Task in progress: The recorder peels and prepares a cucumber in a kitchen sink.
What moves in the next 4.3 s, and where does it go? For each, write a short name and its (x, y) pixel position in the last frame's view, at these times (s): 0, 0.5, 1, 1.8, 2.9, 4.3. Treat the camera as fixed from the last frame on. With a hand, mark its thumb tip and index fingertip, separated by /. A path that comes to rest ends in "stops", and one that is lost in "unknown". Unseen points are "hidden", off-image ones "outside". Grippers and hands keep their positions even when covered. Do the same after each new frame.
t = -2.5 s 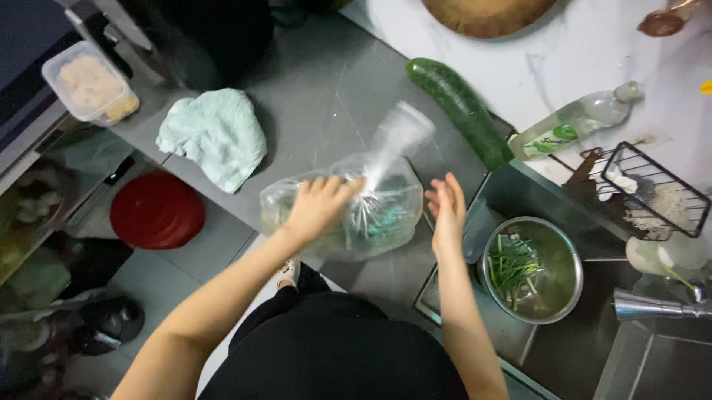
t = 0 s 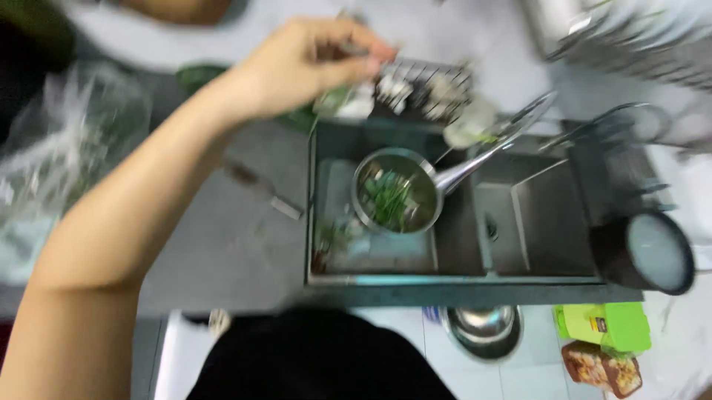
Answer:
white peeler-grater: hidden hidden (284, 202) (341, 194) (380, 209) (500, 137)
metal knife: (261, 189) (261, 189) (261, 189) (191, 134) (168, 157) (168, 157)
left hand: (370, 72)/(385, 58) (253, 197)/(265, 193) (285, 216)/(291, 204) (214, 167)/(208, 147) (324, 235)/(325, 226) (354, 210)/(360, 213)

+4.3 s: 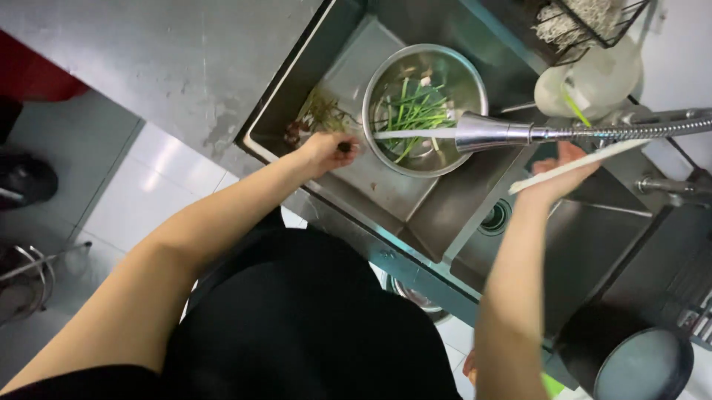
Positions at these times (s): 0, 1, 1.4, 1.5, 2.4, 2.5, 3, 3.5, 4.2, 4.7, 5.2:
white peeler-grater: (578, 166) (499, 125) (490, 186) (460, 180) (410, 153) (417, 155) (422, 166) (396, 136) outside outside outside
metal knife: outside outside outside outside outside outside outside outside outside outside (301, 78)
large green cucumber: outside outside outside outside outside outside outside outside (119, 48) (102, 34) (141, 75)
left hand: (349, 137)/(354, 144) (376, 140)/(375, 144) (376, 144)/(375, 146) (382, 135)/(382, 140) (399, 121)/(408, 113) (380, 58)/(392, 43) outside outside (103, 76)/(80, 8) (114, 78)/(72, 0) (224, 98)/(206, 35)
right hand: (599, 159)/(575, 147) (513, 118)/(523, 109) (506, 181)/(513, 167) (468, 178)/(469, 171) (412, 135)/(411, 125) (412, 136)/(411, 131) (424, 141)/(428, 131) (384, 115)/(389, 111) outside outside (294, 105)/(292, 94)

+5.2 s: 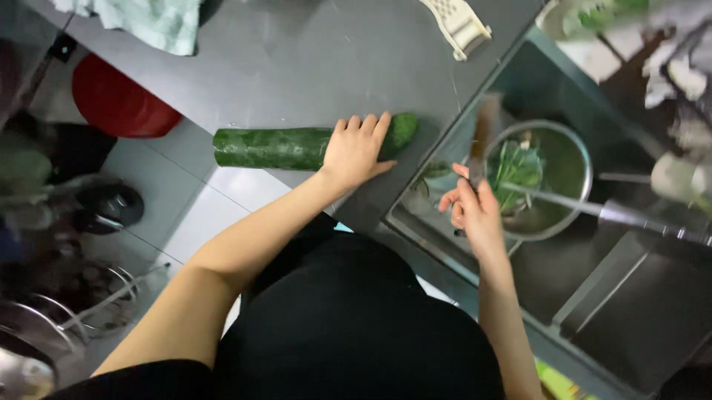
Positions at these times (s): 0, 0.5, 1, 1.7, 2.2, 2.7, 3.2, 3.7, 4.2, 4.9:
white peeler-grater: (454, 19) (454, 19) (454, 19) (454, 19) (454, 19) (454, 19) (454, 19) (454, 19) (517, 115) (572, 236)
metal knife: (476, 161) (418, 211) (415, 207) (418, 204) (418, 204) (446, 207) (384, 92) (368, 66) stops
large green cucumber: (315, 147) (352, 174) (344, 177) (343, 175) (343, 176) (348, 178) (358, 161) (363, 139) (375, 142) (393, 156)
left hand: (390, 171)/(385, 116) (404, 217)/(410, 174) (401, 215)/(406, 176) (403, 214)/(404, 176) (405, 214)/(404, 177) (406, 218)/(414, 178) (405, 205)/(416, 166) (344, 173)/(340, 141) (323, 136)/(360, 99) (374, 190)/(370, 140)
right hand: (466, 185)/(458, 172) (429, 237)/(432, 247) (424, 224)/(435, 239) (425, 223)/(434, 239) (425, 218)/(432, 230) (455, 222)/(456, 233) (400, 128)/(410, 97) (416, 37)/outside (482, 155)/(520, 125) (559, 246)/(556, 231)

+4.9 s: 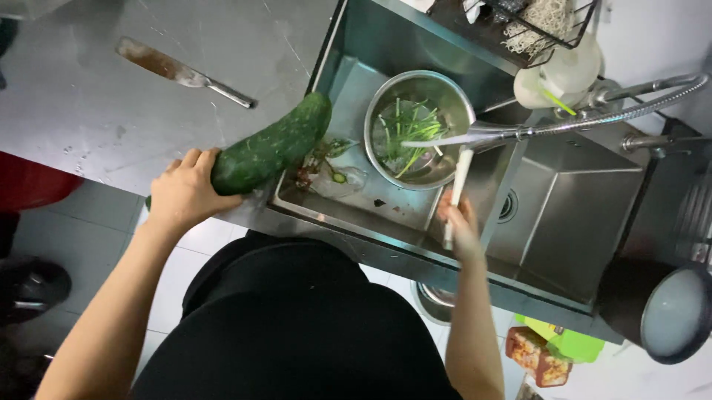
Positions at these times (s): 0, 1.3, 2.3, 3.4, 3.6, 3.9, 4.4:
white peeler-grater: (457, 194) (374, 141) (296, 150) (370, 126) (402, 105) (376, 112) (353, 136)
large green cucumber: (245, 163) (273, 159) (269, 208) (279, 215) (258, 229) (263, 222) (263, 223)
left hand: (237, 201)/(217, 153) (273, 196)/(245, 159) (276, 236)/(256, 197) (268, 253)/(252, 207) (247, 268)/(234, 219) (258, 261)/(236, 211) (249, 260)/(235, 214)
right hand: (451, 207)/(448, 195) (377, 122)/(368, 110) (298, 133)/(308, 130) (372, 109)/(382, 104) (393, 97)/(405, 89) (369, 102)/(373, 99) (354, 115)/(354, 121)

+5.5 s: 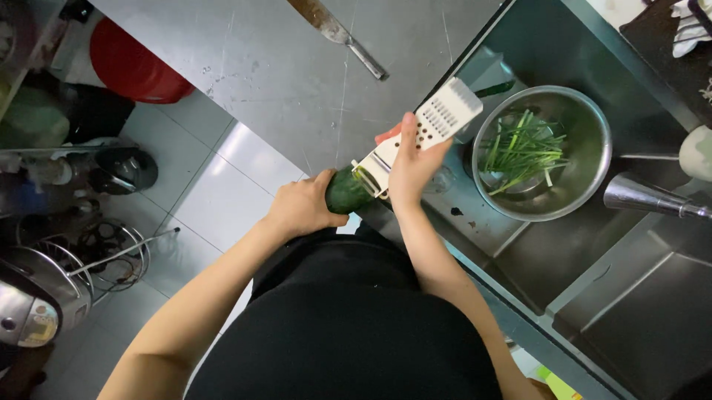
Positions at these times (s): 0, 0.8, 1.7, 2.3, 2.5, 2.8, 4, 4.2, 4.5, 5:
white peeler-grater: (417, 138) (506, 118) (502, 117) (422, 122) (429, 121) (533, 107) (515, 106) (498, 114) (483, 134) (427, 132)
large green cucumber: (347, 192) (354, 183) (357, 178) (352, 181) (358, 179) (336, 192) (345, 140) (346, 153) (347, 164) (337, 168)
left hand: (344, 220)/(333, 172) (340, 220)/(329, 171) (345, 214)/(333, 167) (354, 212)/(337, 171) (360, 210)/(341, 170) (314, 229)/(312, 178) (321, 188)/(307, 133) (326, 189)/(328, 130) (318, 189)/(334, 134) (321, 193)/(326, 140)
right hand: (408, 119)/(422, 117) (498, 104)/(525, 98) (488, 99)/(508, 93) (415, 102)/(429, 103) (423, 99)/(440, 96) (518, 90)/(544, 81) (524, 85)/(519, 78) (490, 99)/(491, 94) (455, 127)/(470, 114) (435, 110)/(426, 109)

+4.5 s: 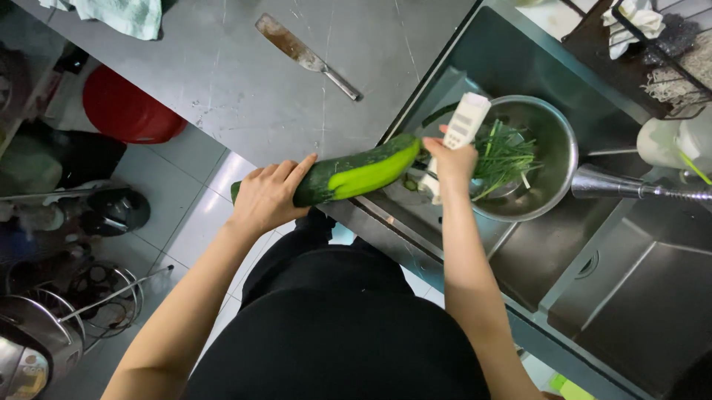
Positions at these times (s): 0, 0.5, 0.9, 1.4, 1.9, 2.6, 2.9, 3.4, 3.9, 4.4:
white peeler-grater: (454, 144) (397, 145) (380, 144) (484, 136) (369, 139) (489, 111) (422, 124) (445, 136) (432, 156) (472, 153)
large green cucumber: (328, 180) (319, 185) (322, 189) (320, 192) (318, 194) (314, 190) (314, 188) (314, 193) (317, 192) (325, 193)
left hand: (303, 207)/(314, 154) (307, 210)/(307, 160) (312, 210)/(308, 167) (299, 219)/(295, 174) (301, 213)/(297, 175) (290, 218)/(283, 180) (293, 218)/(286, 176) (295, 219)/(290, 175) (290, 225)/(289, 172) (305, 222)/(296, 174)
right hand: (427, 140)/(440, 127) (402, 124)/(394, 125) (380, 119)/(389, 122) (476, 122)/(498, 118) (361, 121)/(376, 121) (488, 98)/(506, 95) (429, 104)/(433, 102) (442, 115)/(447, 113) (422, 140)/(425, 137) (468, 133)/(474, 131)

